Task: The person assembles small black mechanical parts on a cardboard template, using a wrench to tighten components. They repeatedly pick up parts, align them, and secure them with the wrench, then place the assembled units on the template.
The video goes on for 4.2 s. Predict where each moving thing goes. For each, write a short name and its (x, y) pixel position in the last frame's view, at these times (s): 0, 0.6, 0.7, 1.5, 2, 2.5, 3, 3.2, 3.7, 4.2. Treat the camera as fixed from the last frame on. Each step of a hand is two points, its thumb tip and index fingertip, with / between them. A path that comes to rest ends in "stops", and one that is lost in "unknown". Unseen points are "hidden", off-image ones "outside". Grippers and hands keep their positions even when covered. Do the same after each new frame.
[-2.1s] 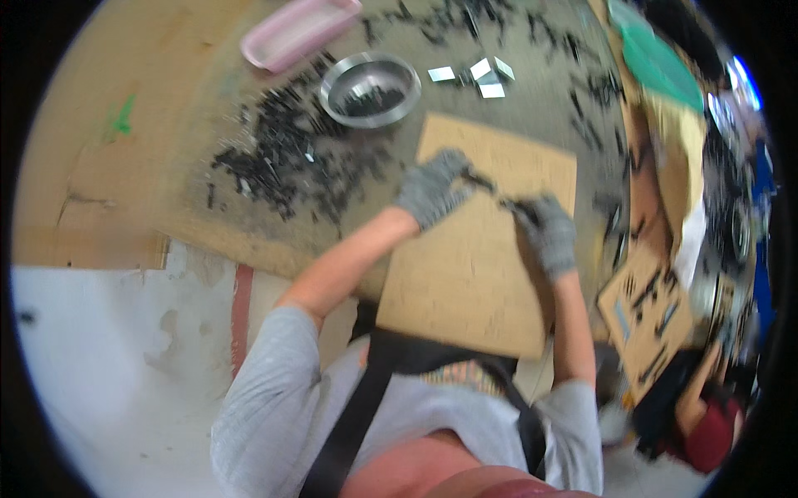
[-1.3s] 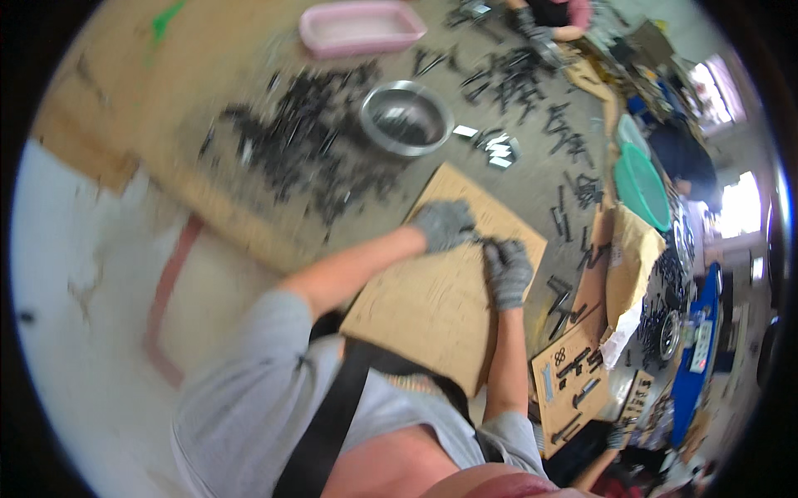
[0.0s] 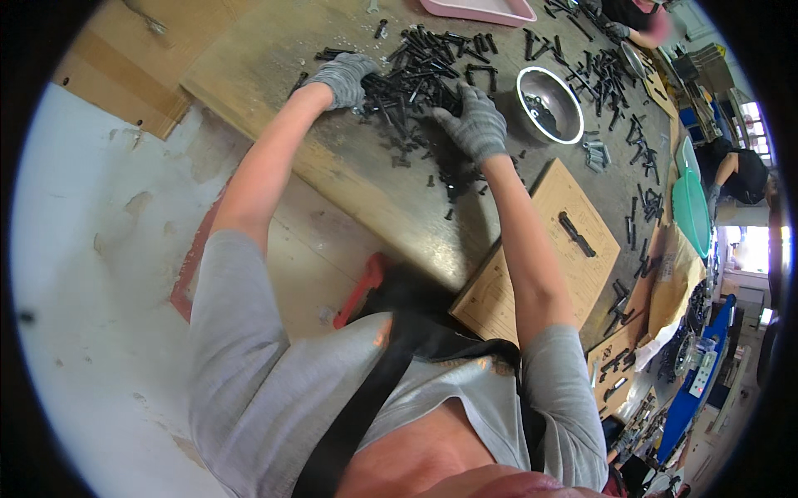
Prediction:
left hand: (360, 89)/(371, 67) (384, 48)/(371, 47) (387, 37)/(377, 40) (401, 51)/(398, 52) (388, 47)/(383, 42) (354, 46)/(348, 34) (370, 58)/(353, 49) (378, 61)/(358, 58) (375, 55)/(362, 56) (364, 50)/(356, 52)
right hand: (438, 110)/(466, 84) (435, 109)/(456, 96) (446, 100)/(459, 93) (425, 52)/(424, 48) (447, 15)/(440, 16) (400, 62)/(425, 31) (391, 62)/(402, 43) (393, 58)/(401, 43) outside (406, 44)/(423, 37)

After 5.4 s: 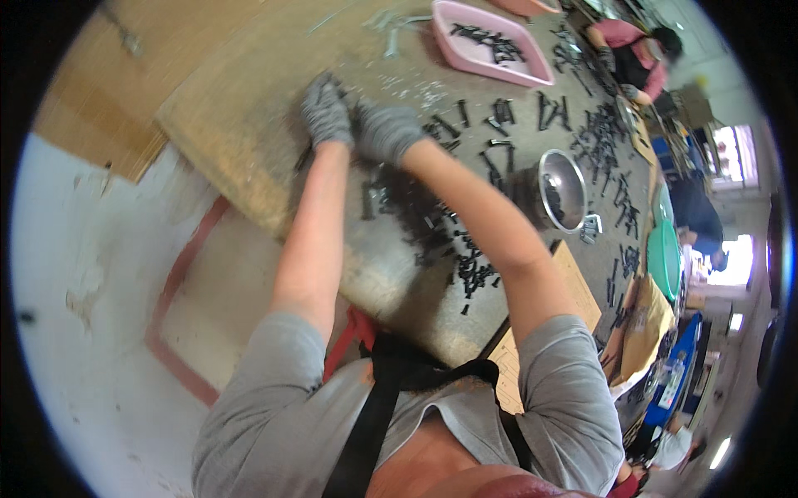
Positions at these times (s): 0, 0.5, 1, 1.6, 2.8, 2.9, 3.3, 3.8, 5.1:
left hand: (329, 85)/(331, 72) (369, 86)/(368, 76) (352, 82)/(349, 68) (356, 83)/(359, 72) (384, 93)/(386, 86) (384, 94)/(386, 87) (384, 96)/(387, 88) (387, 97)/(391, 92) (364, 87)/(364, 80)
right hand: (358, 141)/(364, 119) (460, 65)/(479, 43) (377, 195)/(367, 178) (475, 100)/(465, 107) (486, 102)/(476, 102) (478, 117)/(474, 116) (467, 146)/(459, 135) (516, 52)/(520, 38) (467, 106)/(474, 81)

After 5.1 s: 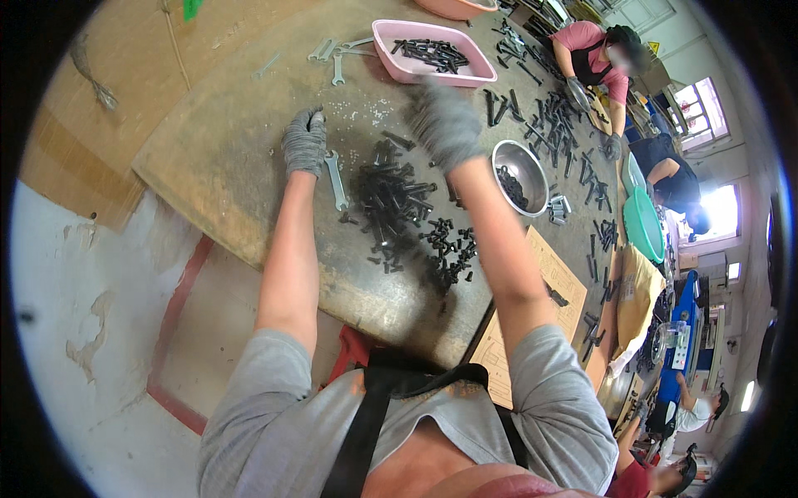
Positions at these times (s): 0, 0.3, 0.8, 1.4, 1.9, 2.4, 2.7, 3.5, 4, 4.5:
pink rectangular plastic tray: (433, 54) (433, 54) (433, 54) (433, 54) (427, 54) (484, 49) (549, 115) hidden hidden hidden
left hand: (317, 115)/(317, 109) (320, 127)/(318, 120) (308, 112)/(300, 103) (365, 163)/(356, 148) (378, 44)/(367, 49) (512, 53)/(507, 48) (539, 206)/(530, 193) (444, 259)/(435, 223) (416, 211)/(401, 199) (536, 311)/(531, 301)
right hand: (410, 116)/(413, 92) (495, 197)/(500, 186) (569, 335)/(568, 331) (567, 334)/(566, 332) (565, 340)/(563, 338) (563, 341)/(563, 337) (566, 338)/(567, 333) (567, 315)/(568, 305) (567, 336)/(567, 327) (545, 324)/(545, 316)

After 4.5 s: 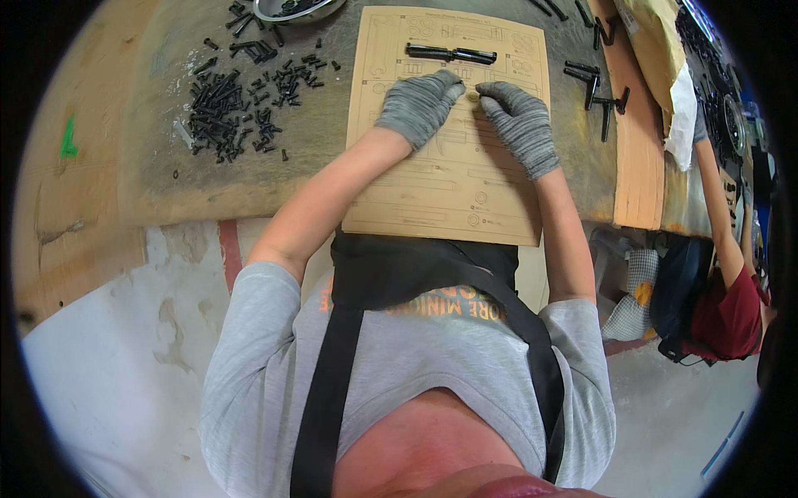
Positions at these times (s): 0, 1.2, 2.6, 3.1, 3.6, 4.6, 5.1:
handful of short black screws: hidden (446, 129) (455, 81) (461, 80) stops
small group of short black screws: hidden (442, 140) (442, 140) (442, 140) (442, 140) (418, 77) (417, 73)
left hand: (454, 89)/(448, 81) (459, 85)/(457, 70) (445, 90)/(437, 78) (461, 91)/(459, 71) (464, 86)/(463, 68) (420, 86)/(406, 77) (355, 66)/(350, 60)
right hand: (484, 99)/(481, 90) (477, 78)/(480, 75) (469, 74)/(467, 68) (474, 79)/(475, 73) (473, 79)/(476, 73) (421, 68)/(429, 67) (448, 131)/(453, 122)

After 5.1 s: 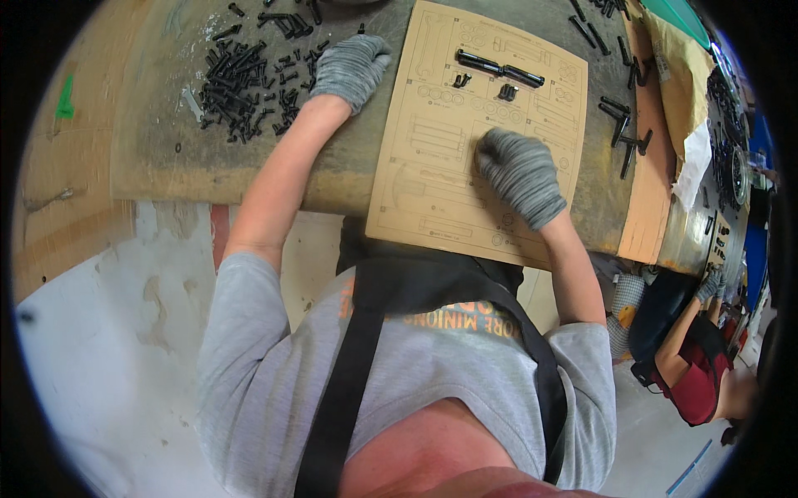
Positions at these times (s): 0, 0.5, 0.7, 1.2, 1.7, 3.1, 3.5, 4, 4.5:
silver open-end wrench: (192, 105) (192, 105) (192, 105) (192, 105) (192, 105) hidden (181, 42) (395, 62) (465, 120)
silver open-end wrench: hidden hidden hidden hidden hidden hidden (192, 29) (471, 46) (502, 133)
left hand: (394, 59)/(389, 51) (450, 88)/(445, 73) (455, 89)/(451, 67) (464, 91)/(464, 72) (269, 48)/(259, 47) (194, 18)/(184, 22) (190, 48)/(193, 49) (404, 63)/(409, 51) (464, 96)/(475, 101)
right hand: (482, 146)/(488, 137) (458, 72)/(462, 66) (476, 77)/(479, 72) (478, 83)/(479, 80) (532, 104)/(534, 94) (309, 103)/(303, 93) (306, 98)/(308, 89) (456, 60)/(441, 58) (533, 137)/(530, 126)

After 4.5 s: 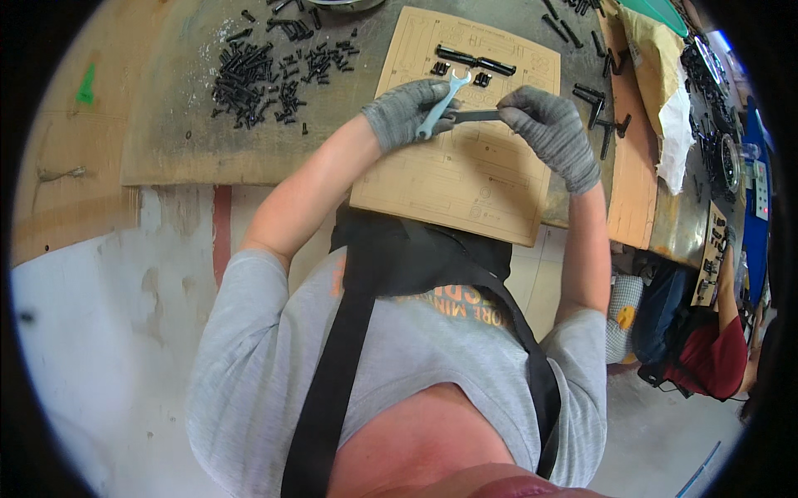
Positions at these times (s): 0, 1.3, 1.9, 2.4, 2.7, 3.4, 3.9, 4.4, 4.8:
silver open-end wrench: (443, 105) (461, 119) (423, 45) (411, 53) (422, 31) (414, 41) stops
silver open-end wrench: (478, 116) (456, 112) (416, 39) (417, 41) (448, 20) (443, 33) stops
long black bolt: hidden hidden hidden hidden hidden (576, 78) (533, 98) (533, 98) (528, 94)
long black bolt: (605, 142) (605, 142) (605, 142) (592, 139) (583, 137) (563, 134) (531, 104) stops
left hand: (442, 86)/(454, 91) (464, 122)/(474, 116) (413, 69)/(398, 53) (412, 76)/(396, 74) (440, 52)/(432, 44) (560, 87)/(560, 77) (515, 102)/(515, 89) (513, 101)/(513, 90) (500, 74)/(501, 65)
right hand: (503, 112)/(501, 105) (481, 118)/(478, 99) (438, 21)/(435, 18) (424, 29)/(430, 23) (579, 91)/(581, 88) (576, 136)/(576, 129) (540, 117)/(546, 111) (538, 116)/(546, 107) (608, 126)/(608, 121)

